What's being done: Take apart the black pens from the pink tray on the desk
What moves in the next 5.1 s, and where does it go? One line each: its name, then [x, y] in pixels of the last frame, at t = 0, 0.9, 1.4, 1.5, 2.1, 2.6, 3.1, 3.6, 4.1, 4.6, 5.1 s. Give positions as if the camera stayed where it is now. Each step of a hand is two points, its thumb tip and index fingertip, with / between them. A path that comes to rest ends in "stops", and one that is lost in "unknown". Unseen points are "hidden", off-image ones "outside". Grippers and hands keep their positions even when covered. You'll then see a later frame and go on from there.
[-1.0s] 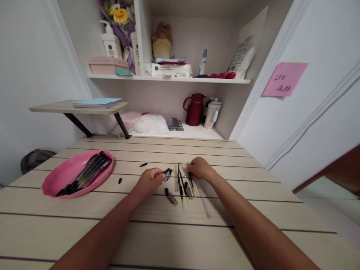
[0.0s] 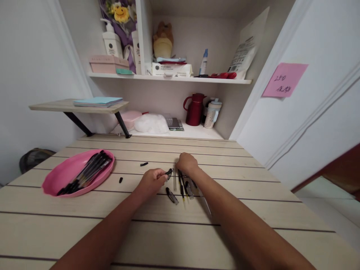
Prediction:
thin black ink refill: [179, 175] [186, 155] [187, 154] [187, 155] [187, 154] [174, 162] hidden hidden hidden hidden hidden
small metal pen tip: hidden hidden hidden hidden hidden hidden [171, 166] [174, 156] [176, 152] [173, 156] [171, 161]
left hand: [168, 177]/[166, 183] [170, 175]/[172, 173] [170, 175]/[172, 173] [170, 175]/[173, 172] [170, 175]/[171, 172] [169, 173]/[172, 170] [163, 167]/[167, 163] [168, 171]/[172, 170] stops
right hand: [179, 167]/[178, 163] [195, 145]/[195, 148] [195, 146]/[195, 149] [195, 146]/[196, 149] [196, 146]/[195, 150] [179, 156]/[179, 159] [174, 172]/[171, 170] [175, 156]/[175, 154] [178, 148]/[176, 151] [173, 153]/[174, 155] [170, 157]/[171, 160]

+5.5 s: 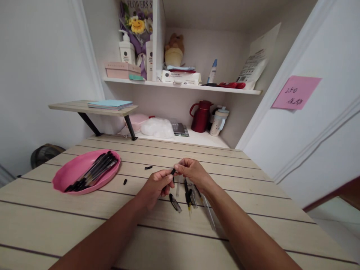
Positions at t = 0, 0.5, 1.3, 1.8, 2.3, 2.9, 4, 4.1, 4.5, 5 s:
clear pen barrel with black grip: [169, 178] [170, 178] [170, 178] [169, 178] [158, 167] [150, 162] [152, 162] [154, 165] stops
small metal pen tip: [175, 168] [176, 169] [175, 168] [174, 168] [154, 151] [139, 148] [136, 155] [139, 159] stops
black pen end plug: hidden hidden hidden hidden hidden [175, 176] [171, 166] [174, 166] stops
left hand: [173, 176]/[177, 177] [174, 176]/[177, 178] [173, 176]/[177, 178] [172, 176]/[174, 185] [161, 166]/[160, 160] [149, 158]/[147, 157] [150, 158]/[149, 160] [155, 160]/[153, 162] stops
right hand: [177, 165]/[177, 168] [176, 168]/[177, 168] [176, 169]/[175, 168] [175, 168]/[174, 168] [177, 172]/[177, 176] [174, 174]/[175, 178] [170, 170]/[171, 167] [174, 166]/[177, 163] [175, 167]/[175, 165] [172, 169]/[173, 167]

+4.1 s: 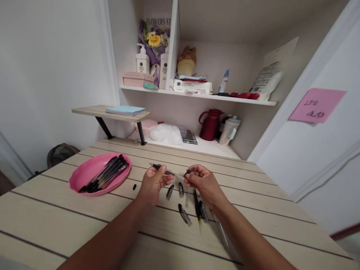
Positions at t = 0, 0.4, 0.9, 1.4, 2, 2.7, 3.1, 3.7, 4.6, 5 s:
clear pen barrel with black grip: [166, 172] [165, 171] [166, 171] [169, 172] [169, 172] [168, 173] [170, 178] [181, 181] [177, 180] [122, 159]
small metal pen tip: [151, 164] [149, 166] [150, 166] [150, 167] [151, 165] [161, 153] [173, 157] [190, 169] hidden hidden
black pen end plug: [186, 175] [187, 175] [185, 177] [188, 176] [186, 179] [174, 191] [168, 198] hidden hidden hidden
clear pen cap with black clip: [181, 190] [181, 190] [181, 190] [181, 190] [181, 190] [182, 190] [182, 181] [198, 161] [186, 170] [132, 151]
left hand: [167, 167]/[164, 169] [166, 168]/[162, 169] [169, 169]/[164, 169] [169, 169]/[163, 167] [170, 171]/[163, 167] [173, 172]/[175, 172] [175, 176]/[180, 178] [183, 184]/[186, 190] [180, 181]/[184, 184] [126, 163]/[127, 161]
right hand: [186, 175]/[189, 171] [187, 176]/[187, 173] [184, 178]/[184, 175] [185, 178]/[186, 177] [187, 182]/[182, 185] [184, 184]/[183, 185] [182, 185]/[181, 182] [199, 161]/[200, 159] [185, 174]/[183, 168] [198, 180]/[197, 181]

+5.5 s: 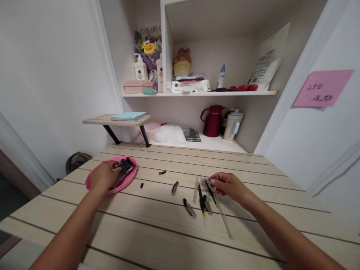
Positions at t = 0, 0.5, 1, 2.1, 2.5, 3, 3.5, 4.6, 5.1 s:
ink refill with black grip section: [212, 194] [212, 194] [212, 194] [212, 193] [212, 179] [258, 167] [274, 176] [278, 199] [274, 201]
clear empty pen barrel: [196, 191] [196, 191] [197, 185] [185, 181] [190, 183] [192, 184] [193, 185] [228, 228] [231, 229]
long clear plastic tube: [224, 217] [224, 217] [224, 217] [224, 217] [243, 217] [308, 230] stops
left hand: [121, 168]/[120, 164] [181, 188]/[183, 190] [197, 190]/[197, 182] [187, 184]/[188, 182] [190, 189]/[192, 187] [194, 193]/[194, 189] [195, 192]/[194, 188] [227, 241]/[227, 235] [230, 245]/[230, 238]
right hand: [211, 182]/[211, 185] [222, 179]/[221, 180] [221, 182]/[219, 184] [210, 187]/[211, 186] [212, 175]/[210, 176] [261, 163]/[260, 162] [277, 175]/[277, 174] [292, 193]/[286, 192] [290, 195]/[284, 193]

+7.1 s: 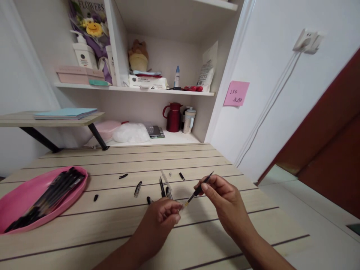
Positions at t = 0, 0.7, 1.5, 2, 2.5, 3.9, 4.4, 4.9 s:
ink refill with black grip section: [198, 191] [190, 197] [184, 190] [178, 188] [150, 168] [118, 159] [100, 155] [102, 157]
clear empty pen barrel: [178, 211] [182, 213] [179, 206] [176, 206] [152, 184] [120, 171] [106, 168] [110, 169]
long clear plastic tube: hidden [229, 195] [229, 195] [229, 195] [223, 186] hidden hidden hidden
black pen end plug: [123, 176] [123, 176] [123, 176] [123, 176] [123, 176] hidden [121, 177] [127, 183]
left hand: [178, 218]/[185, 213] [184, 217]/[185, 212] [182, 211]/[181, 209] [181, 208]/[178, 205] [154, 185]/[156, 181] [122, 172]/[121, 168] [108, 168]/[107, 163] [111, 168]/[109, 165]
right hand: [204, 185]/[202, 184] [192, 190]/[187, 192] [184, 191]/[180, 190] [188, 188]/[183, 188] [226, 192]/[228, 195] [161, 171]/[161, 173] [132, 175]/[131, 176] [129, 185]/[129, 185]

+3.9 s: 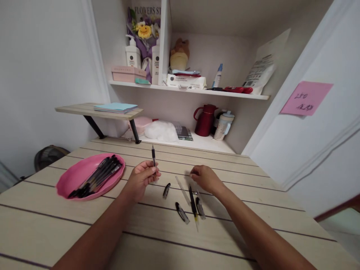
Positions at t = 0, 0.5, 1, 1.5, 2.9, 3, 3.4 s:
ink refill with black grip section: [154, 155] [139, 148] [141, 150] [138, 156] [145, 161] [143, 160] [147, 158]
clear empty pen barrel: [155, 167] [143, 161] [146, 163] [149, 166] [156, 170] stops
black pen end plug: hidden [153, 173] [158, 180] [168, 178] [170, 181] [169, 180] [170, 184]
left hand: [156, 169]/[156, 165] [145, 162]/[144, 157] [148, 163]/[145, 159] [153, 165]/[149, 164] [160, 170]/[154, 168] [159, 170]/[153, 168] [161, 172]/[156, 168]
right hand: [192, 176]/[191, 178] [162, 173]/[161, 173] [159, 182]/[159, 182] [166, 181]/[168, 178] [166, 185]/[167, 183] [167, 186]/[169, 183] [168, 180]/[164, 193]

